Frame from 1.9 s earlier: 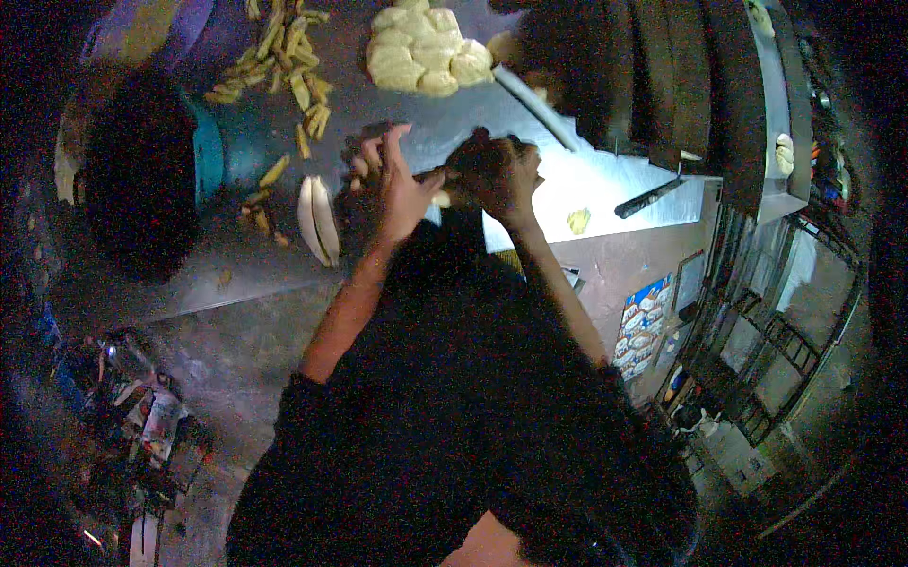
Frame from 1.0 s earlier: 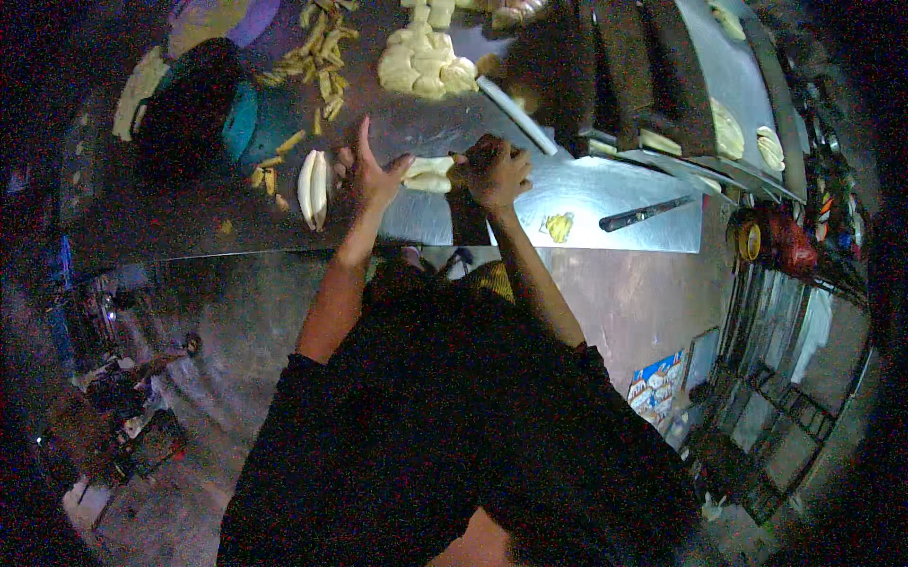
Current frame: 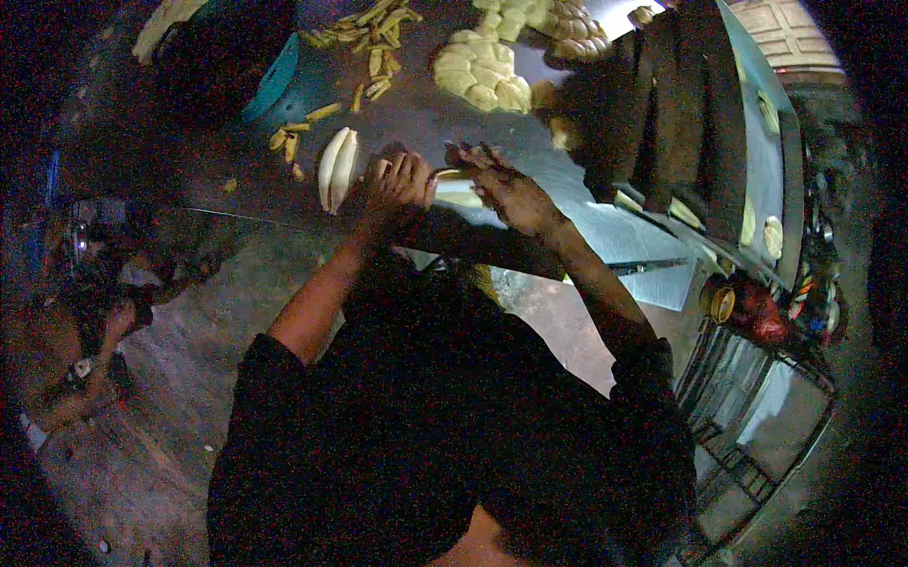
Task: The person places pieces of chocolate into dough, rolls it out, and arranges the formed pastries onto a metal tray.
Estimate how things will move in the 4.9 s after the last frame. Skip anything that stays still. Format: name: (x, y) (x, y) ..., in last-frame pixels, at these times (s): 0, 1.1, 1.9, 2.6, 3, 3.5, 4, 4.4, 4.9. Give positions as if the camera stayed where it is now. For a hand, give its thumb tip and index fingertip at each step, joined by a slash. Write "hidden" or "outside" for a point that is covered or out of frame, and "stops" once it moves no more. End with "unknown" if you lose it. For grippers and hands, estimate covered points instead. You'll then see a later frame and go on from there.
white rolling pin: (448, 174) (500, 130) (458, 207) (507, 148) (480, 190) (467, 234) (498, 165) (487, 135) (573, 138)
left hand: (432, 169)/(417, 155) (490, 130)/(477, 119) (428, 213)/(421, 185) (502, 131)/(492, 113) (462, 160)/(452, 133) (440, 230)/(425, 199) (474, 127)/(457, 107) (461, 104)/(448, 99) (451, 245)/(457, 226)
right hand: (478, 183)/(469, 156) (532, 136)/(552, 127) (491, 196)/(514, 164) (546, 151)/(564, 148) (532, 157)/(566, 142) (511, 220)/(529, 192) (525, 161)/(552, 138) (514, 143)/(524, 118) (497, 211)/(516, 184)

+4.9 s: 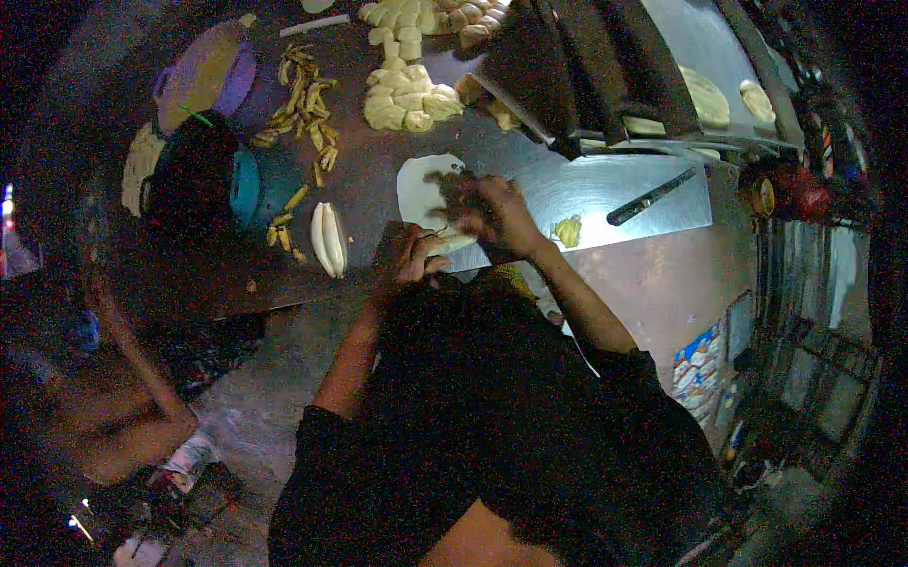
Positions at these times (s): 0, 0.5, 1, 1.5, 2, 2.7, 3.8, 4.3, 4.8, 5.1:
filled dough piece: (433, 198) (429, 192) (419, 154) (393, 162) (351, 235) (308, 237) hidden (332, 277) stops
cluster of dough rolls: (329, 238) (329, 238) (329, 238) (329, 238) (337, 240) (292, 241) hidden (315, 284) stops
pale dough piece: hidden hidden hidden hidden hidden hidden (342, 68) (574, 232) (670, 241) (469, 260)
left hand: (443, 259)/(439, 239) (415, 214)/(402, 198) (407, 153)/(394, 126) (394, 184)/(383, 172) (359, 267)/(324, 267) (313, 253)/(283, 253) (306, 209)/(297, 198) (467, 254)/(472, 236) (686, 285)/(679, 208) (531, 281)/(502, 216)
right hand: (471, 209)/(474, 176) (448, 209)/(448, 189) (424, 132)/(437, 93) (418, 165)/(413, 147) (334, 198)/(318, 202) (544, 262)/(549, 223) (349, 71)/(360, 56) (557, 243)/(552, 223) (650, 242)/(647, 204) (479, 239)/(481, 141)

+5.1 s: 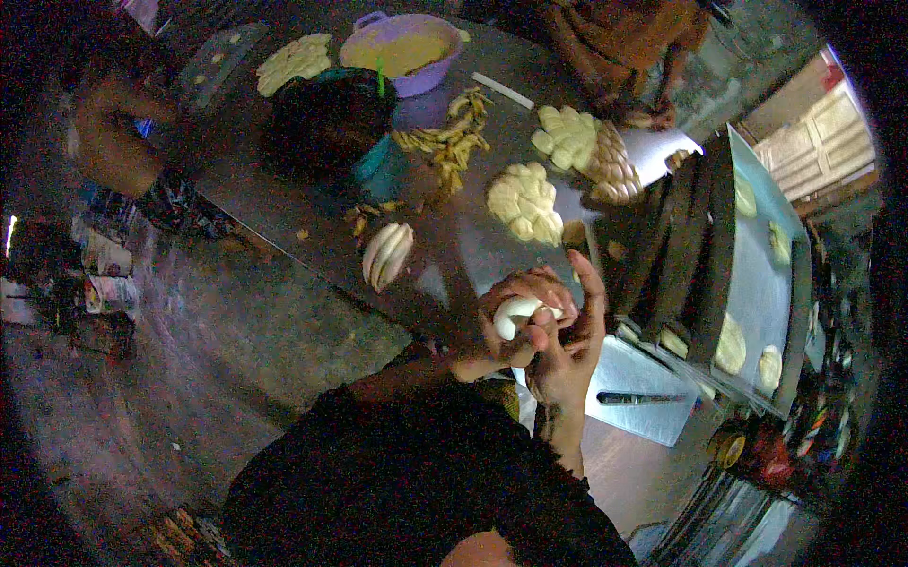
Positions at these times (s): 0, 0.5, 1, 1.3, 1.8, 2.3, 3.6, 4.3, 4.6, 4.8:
pale dough piece: (519, 313) (438, 134) (368, 142) (334, 147) (465, 354) outside (410, 393) (420, 384) (432, 363) (429, 358)
yellow banana strip: hidden hidden hidden hidden (425, 316) outside hidden hidden hidden hidden
dark chocolate filling: hidden hidden hidden (353, 159) (450, 349) (523, 564) hidden hidden hidden hidden
left hand: (546, 348)/(557, 303) (470, 137)/(457, 122) (483, 159)/(477, 151) (466, 198)/(468, 190) (390, 345)/(390, 323) (489, 558)/(538, 544) (404, 394)/(414, 372) (431, 360)/(415, 307) (439, 352)/(407, 293) (420, 344)/(380, 286)
right hand: (535, 306)/(574, 257) (447, 132)/(450, 122) (330, 178)/(334, 179) (343, 141)/(340, 142) (476, 297)/(456, 237) (573, 556)/(563, 531) (404, 432)/(429, 390) (462, 376)/(503, 353) (465, 366)/(515, 355) (468, 361)/(522, 357)

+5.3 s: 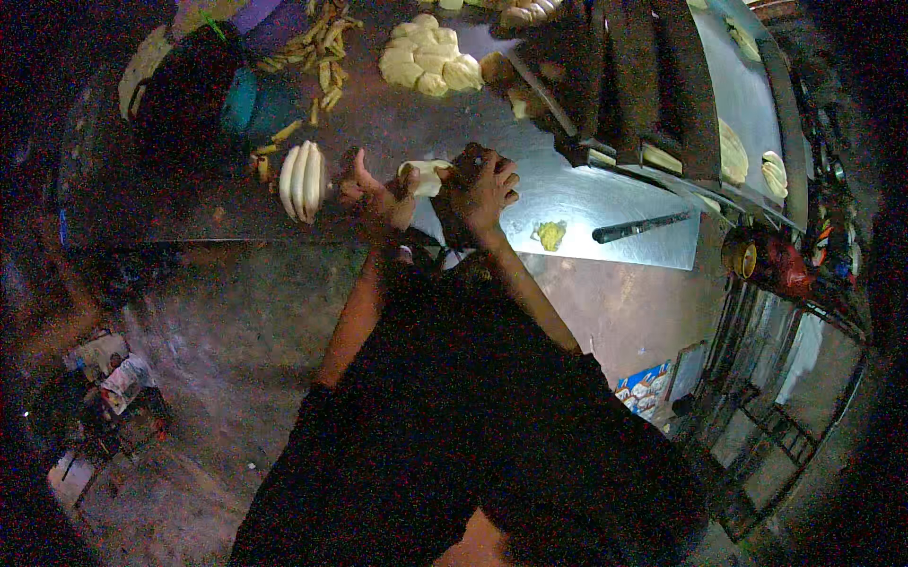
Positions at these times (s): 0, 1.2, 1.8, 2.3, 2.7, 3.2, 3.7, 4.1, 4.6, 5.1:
white rolling pin: (541, 94) (409, 172) (406, 132) (466, 153) (437, 168) (420, 203) (429, 141) (434, 138) (419, 194) (416, 194)
left hand: (410, 167)/(354, 147) (399, 183)/(366, 158) (405, 157)/(391, 137) (447, 117)/(436, 112) (411, 148)/(397, 131) (408, 211)/(384, 186) (391, 112)/(374, 102) (415, 131)/(405, 125) (396, 180)/(368, 153) (399, 188)/(381, 173)
right hand: (438, 170)/(487, 148) (439, 184)/(435, 163) (423, 116)/(423, 76) (511, 140)/(534, 120) (465, 128)/(488, 92) (454, 180)/(469, 138) (462, 94)/(494, 61) (473, 79)/(496, 49) (461, 159)/(478, 120) (452, 171)/(463, 128)

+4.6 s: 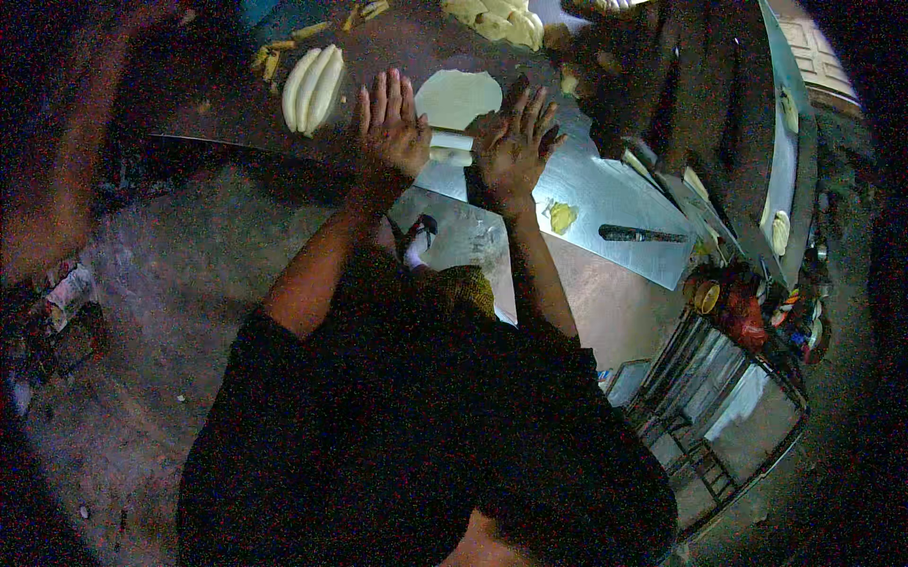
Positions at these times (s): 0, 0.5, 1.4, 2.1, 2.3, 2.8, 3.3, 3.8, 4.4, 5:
white rolling pin: (453, 140) (449, 138) (555, 51) (540, 63) stops
filled dough piece: (326, 91) (326, 91) (326, 91) (326, 91) (326, 91) (326, 91) (353, 118) (604, 123) (777, 186) (760, 172)
cluster of dough rolls: (306, 88) (306, 88) (306, 88) (306, 88) (306, 88) (306, 88) (333, 100) (373, 114) (779, 176) (754, 166)
pale dough piece: (457, 113) (457, 113) (468, 119) (461, 123) (462, 87) (446, 77) (408, 52) stops
left hand: (426, 119)/(406, 82) (424, 129)/(411, 108) (424, 163)/(425, 148) (435, 154)/(426, 127) (452, 76)/(444, 41) (390, 115)/(384, 101) (353, 150)/(319, 122) (395, 119)/(369, 63) (603, 178)/(613, 142) (424, 142)/(407, 122)
right hand: (500, 120)/(530, 89) (487, 129)/(514, 90) (542, 77)/(553, 64) (434, 173)/(443, 136) (469, 64)/(503, 36) (464, 92)/(462, 82) (354, 71)/(348, 61) (382, 83)/(379, 63) (788, 165)/(797, 165) (569, 128)/(561, 114)

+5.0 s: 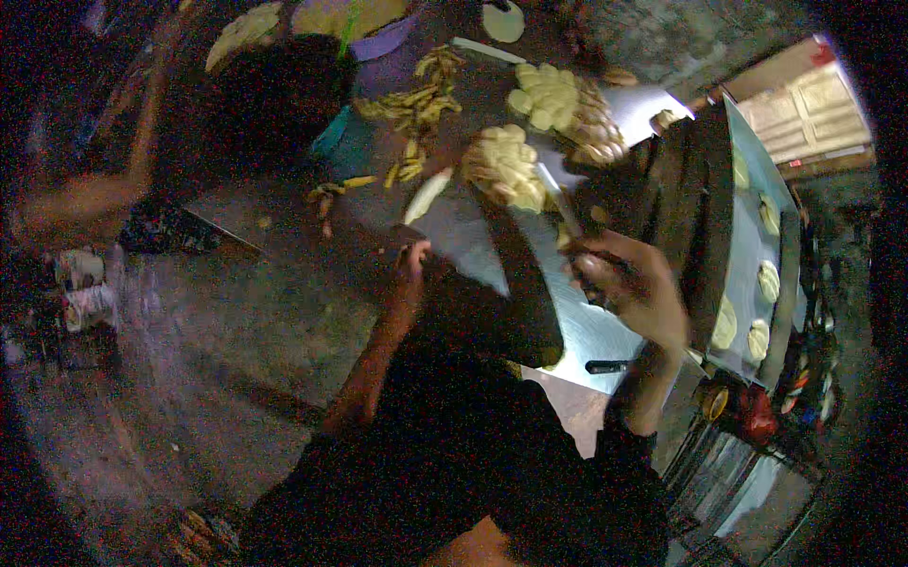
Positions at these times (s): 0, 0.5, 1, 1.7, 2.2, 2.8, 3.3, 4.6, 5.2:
pale dough piece: (427, 196) (423, 191) (359, 221) (327, 236) (335, 247) stops
pale dough ball: hidden hidden hidden hidden (516, 192) (523, 216) hidden (323, 140) (380, 337)
dark chocolate filling: hidden hidden hidden hidden hidden hidden hidden (292, 140) (300, 373)
left hand: (443, 268)/(429, 246) (422, 245)/(409, 213) (374, 230)/(356, 214) (325, 223)/(308, 213) (471, 310)/(489, 275) (471, 241)/(465, 211) (430, 360)/(430, 319) (372, 193)/(374, 182) (262, 362)/(245, 329)
right hand: (578, 266)/(572, 250) (444, 191)/(446, 179) (465, 323)/(468, 307) (504, 354)/(537, 331) (524, 308)/(530, 289) (518, 230)/(528, 204) (405, 344)/(413, 287) (283, 118)/(287, 122) (325, 333)/(320, 280)

